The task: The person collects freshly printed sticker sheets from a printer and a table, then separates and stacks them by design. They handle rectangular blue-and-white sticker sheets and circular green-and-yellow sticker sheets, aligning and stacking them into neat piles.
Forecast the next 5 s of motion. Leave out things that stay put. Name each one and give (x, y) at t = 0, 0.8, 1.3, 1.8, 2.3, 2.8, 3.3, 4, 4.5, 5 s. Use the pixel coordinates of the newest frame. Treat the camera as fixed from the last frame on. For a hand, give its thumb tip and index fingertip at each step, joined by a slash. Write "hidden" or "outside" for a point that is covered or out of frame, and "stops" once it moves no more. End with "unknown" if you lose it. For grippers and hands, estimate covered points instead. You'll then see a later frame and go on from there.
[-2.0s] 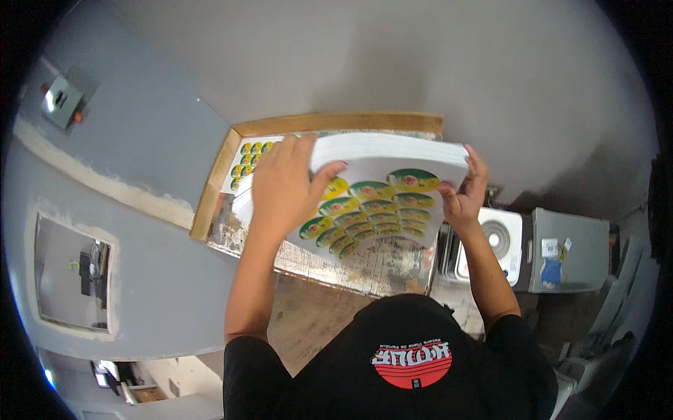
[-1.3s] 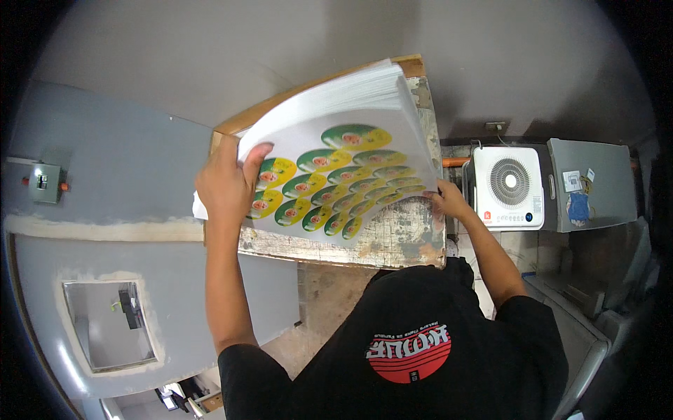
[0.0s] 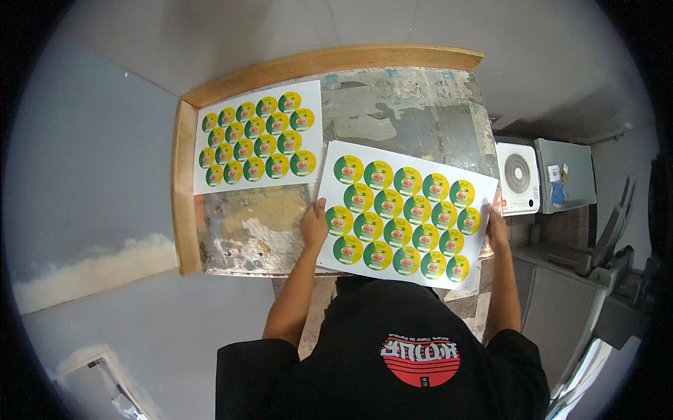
stack of green-and-yellow round sticker sheets: (404, 217) (244, 164) (184, 132) (185, 131) (189, 131) (194, 121) (225, 153) (270, 197) (274, 201) (268, 198)
left hand: (323, 200)/(319, 209) (183, 160)/(189, 170) (148, 137)/(154, 148) (154, 137)/(160, 148) (157, 139)/(160, 149) (163, 135)/(163, 141) (188, 151)/(186, 154) (220, 175)/(216, 172) (220, 175)/(219, 176) (228, 150)/(234, 146)
right hand: (487, 206)/(481, 213) (338, 173)/(343, 169) (225, 111)/(234, 113) (223, 112)/(231, 113) (229, 110)/(242, 110) (229, 102)/(237, 103) (274, 162)/(283, 162) (332, 231)/(340, 228) (337, 240)/(348, 236) (355, 215)/(356, 217)

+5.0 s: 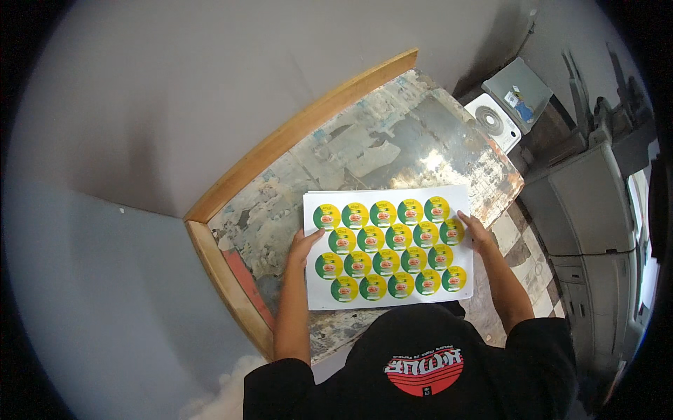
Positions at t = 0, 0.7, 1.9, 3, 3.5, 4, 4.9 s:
stack of green-and-yellow round sticker sheets: (387, 249) (386, 232) (412, 206) (378, 220) (349, 207) (371, 342) (338, 286)
left hand: (321, 233)/(317, 230) (290, 270)/(278, 256) (304, 240)/(286, 229) (300, 247)/(286, 235) (290, 248)/(281, 241) (328, 347)/(326, 344) (256, 312)/(238, 313)
right hand: (462, 212)/(456, 216) (492, 215)/(489, 201) (512, 145)/(504, 139) (470, 187)/(469, 170) (440, 189)/(444, 171) (430, 303)/(435, 290) (444, 201)/(432, 201)

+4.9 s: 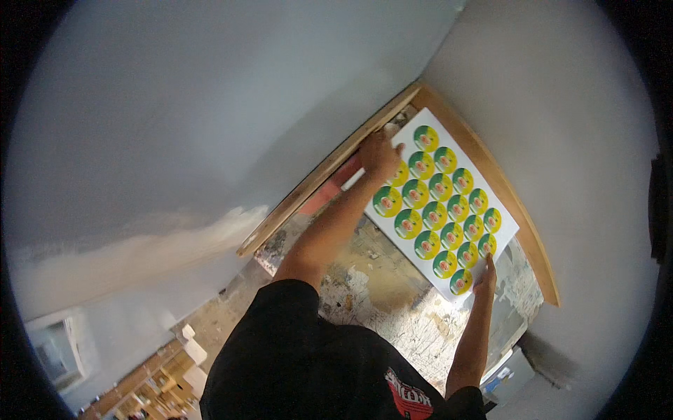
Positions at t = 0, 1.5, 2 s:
stack of green-and-yellow round sticker sheets: (442, 205) (518, 351) hidden
left hand: (404, 146)/(385, 129) (478, 371)/(496, 368) outside
right hand: (493, 254)/(483, 249) outside outside

